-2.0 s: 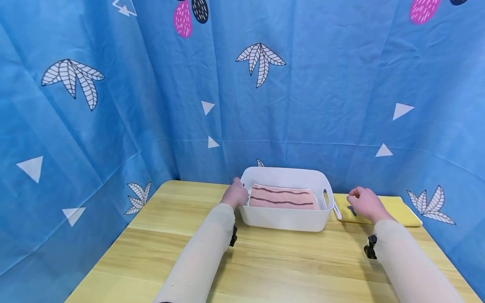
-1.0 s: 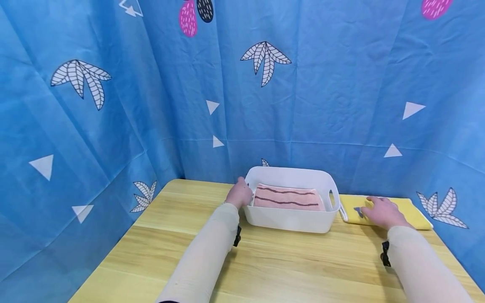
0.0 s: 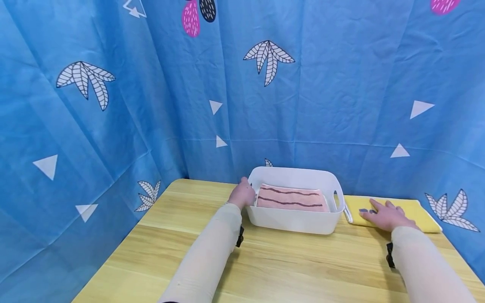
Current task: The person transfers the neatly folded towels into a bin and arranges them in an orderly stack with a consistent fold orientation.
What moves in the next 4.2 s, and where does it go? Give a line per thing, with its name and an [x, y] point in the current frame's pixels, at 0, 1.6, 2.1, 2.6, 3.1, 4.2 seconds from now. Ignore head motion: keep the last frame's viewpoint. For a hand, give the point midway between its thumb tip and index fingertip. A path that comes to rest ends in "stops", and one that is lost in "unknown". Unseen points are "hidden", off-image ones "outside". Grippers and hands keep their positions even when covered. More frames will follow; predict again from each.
folded yellow towel with TO lettering: [393, 213] [395, 223] [400, 239] [406, 257] [411, 268] [406, 272]
right hand: [365, 207] [365, 219] unknown

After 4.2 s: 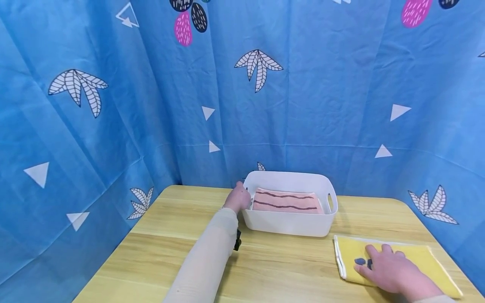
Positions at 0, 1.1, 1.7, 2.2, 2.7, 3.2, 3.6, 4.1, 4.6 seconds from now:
folded yellow towel with TO lettering: [394, 264] [347, 261] [330, 258] [315, 257] [300, 255] [294, 255] stops
left hand: [240, 191] [241, 191] [241, 191] [242, 190] [243, 190] [242, 188] [245, 185] [242, 196] [243, 218]
right hand: [358, 261] [315, 262] [302, 261] [289, 259] [272, 256] [271, 255] [280, 254] [313, 243] [330, 242]

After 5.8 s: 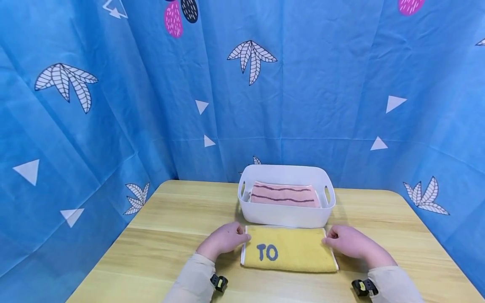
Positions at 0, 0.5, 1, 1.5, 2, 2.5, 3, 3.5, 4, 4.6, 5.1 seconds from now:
folded yellow towel with TO lettering: [289, 248] [288, 249] [288, 250] [288, 250] [286, 249] [285, 245] [283, 241] [285, 235] [285, 231] [282, 210] [282, 195]
left hand: [243, 240] [243, 249] [245, 250] [243, 249] [241, 246] [238, 241] [235, 237] [233, 232] [233, 227] [235, 208] [236, 194]
right hand: [324, 243] [325, 249] [325, 250] [325, 247] [324, 246] [326, 241] [327, 237] [332, 232] [332, 228] [327, 210] [324, 195]

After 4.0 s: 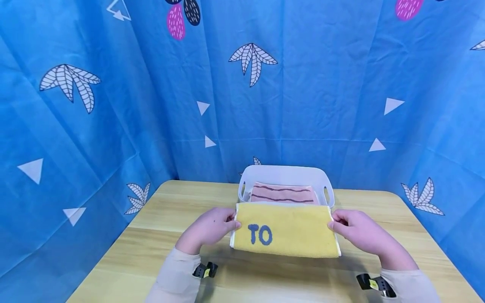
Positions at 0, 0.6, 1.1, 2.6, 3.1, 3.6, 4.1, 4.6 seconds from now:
folded yellow towel with TO lettering: [285, 230] [283, 210] [282, 195] [285, 182] [286, 183] [286, 184] [284, 193] [284, 193]
left hand: [234, 226] [236, 208] [236, 194] [244, 180] [247, 182] stops
right hand: [331, 227] [326, 210] [323, 195] [321, 182] stops

